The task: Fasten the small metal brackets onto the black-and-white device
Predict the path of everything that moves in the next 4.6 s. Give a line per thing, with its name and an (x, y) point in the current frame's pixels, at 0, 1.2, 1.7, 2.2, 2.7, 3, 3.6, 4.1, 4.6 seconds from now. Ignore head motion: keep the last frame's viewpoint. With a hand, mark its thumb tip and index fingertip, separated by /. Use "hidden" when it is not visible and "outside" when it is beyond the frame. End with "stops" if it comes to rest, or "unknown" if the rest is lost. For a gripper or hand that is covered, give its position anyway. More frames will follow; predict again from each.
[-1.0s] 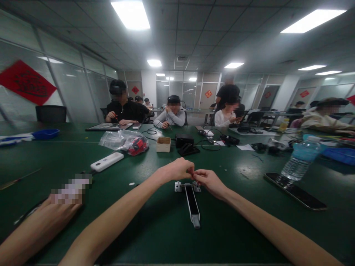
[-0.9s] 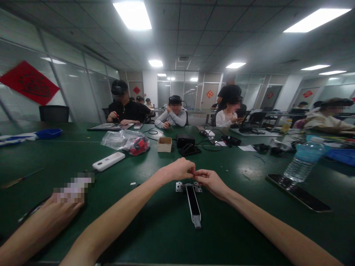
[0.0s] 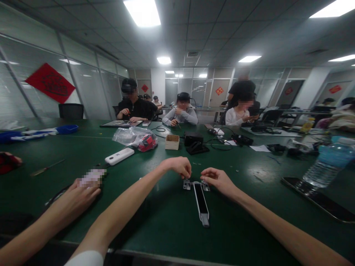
left hand: (188, 178)/(189, 180) (190, 182)/(189, 183) (191, 183)/(190, 183) (189, 184)/(191, 183) stops
right hand: (202, 178)/(201, 175) (206, 185)/(204, 185) (206, 185)/(205, 185) (206, 185)/(206, 185) (205, 185)/(206, 186) stops

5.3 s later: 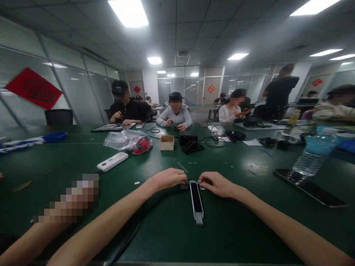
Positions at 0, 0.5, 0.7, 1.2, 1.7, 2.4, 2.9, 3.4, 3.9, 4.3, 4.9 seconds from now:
black-and-white elongated device: (196, 201) (195, 200) (196, 200) (197, 200) (212, 201) (214, 199) (214, 199) (214, 199) (210, 199) (196, 198) (194, 198)
small metal bracket: (184, 186) (183, 185) (182, 185) (183, 185) (190, 197) (192, 196) (193, 197) (193, 197) (190, 190) (183, 184) (183, 183)
left hand: (184, 183)/(185, 184) (182, 181)/(185, 183) (183, 181)/(185, 184) (184, 181)/(182, 182) (189, 192)/(187, 188) (189, 192)/(189, 191) (190, 194)/(190, 193) (191, 195)/(190, 193) (189, 188)/(193, 188) (184, 180)/(184, 181) (184, 180)/(185, 181)

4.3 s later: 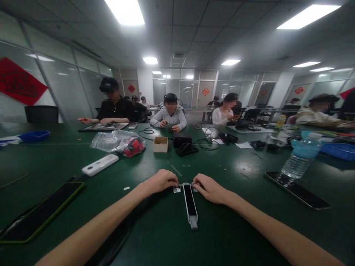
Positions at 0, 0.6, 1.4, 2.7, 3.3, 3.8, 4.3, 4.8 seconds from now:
right hand: (194, 185)/(195, 186) (193, 186)/(194, 187) (194, 186)/(194, 187) (193, 186)/(193, 186) (195, 185)/(195, 182) (212, 181)/(211, 181) (195, 186)/(194, 186) (193, 187)/(193, 186)

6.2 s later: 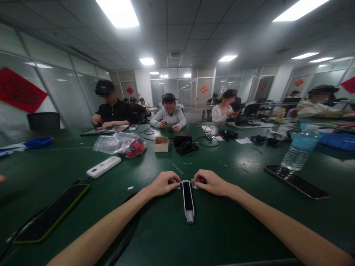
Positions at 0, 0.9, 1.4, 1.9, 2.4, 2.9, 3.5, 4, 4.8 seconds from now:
left hand: (180, 185)/(181, 183) (179, 185)/(180, 183) (179, 185)/(180, 183) (179, 185)/(180, 183) (179, 185)/(180, 183) (179, 185)/(180, 183) (179, 185)/(180, 183) (179, 185)/(181, 183) (189, 184)/(191, 183)
right hand: (195, 184)/(195, 182) (195, 183)/(195, 183) (195, 184)/(195, 182) (195, 182)/(195, 181) (197, 179)/(195, 180) (199, 179)/(195, 181) (200, 179)/(195, 182) (224, 164)/(221, 162) (190, 183)/(189, 183)

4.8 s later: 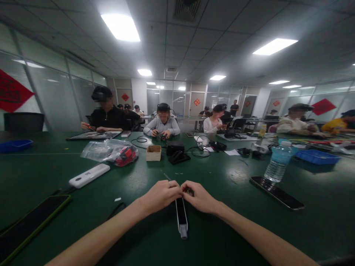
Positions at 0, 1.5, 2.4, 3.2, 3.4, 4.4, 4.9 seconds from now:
left hand: (181, 195)/(182, 194) (170, 197)/(171, 196) stops
right hand: (181, 194)/(181, 194) (188, 196)/(188, 196) stops

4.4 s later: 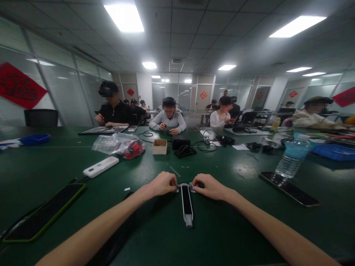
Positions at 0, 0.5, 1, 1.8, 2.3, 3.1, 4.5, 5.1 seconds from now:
right hand: (193, 189)/(194, 188) (193, 189)/(194, 188) (193, 189)/(194, 188) (193, 189)/(194, 188) (193, 189)/(193, 188) (193, 189)/(194, 188) (186, 197)/(184, 191) (184, 201)/(183, 197)

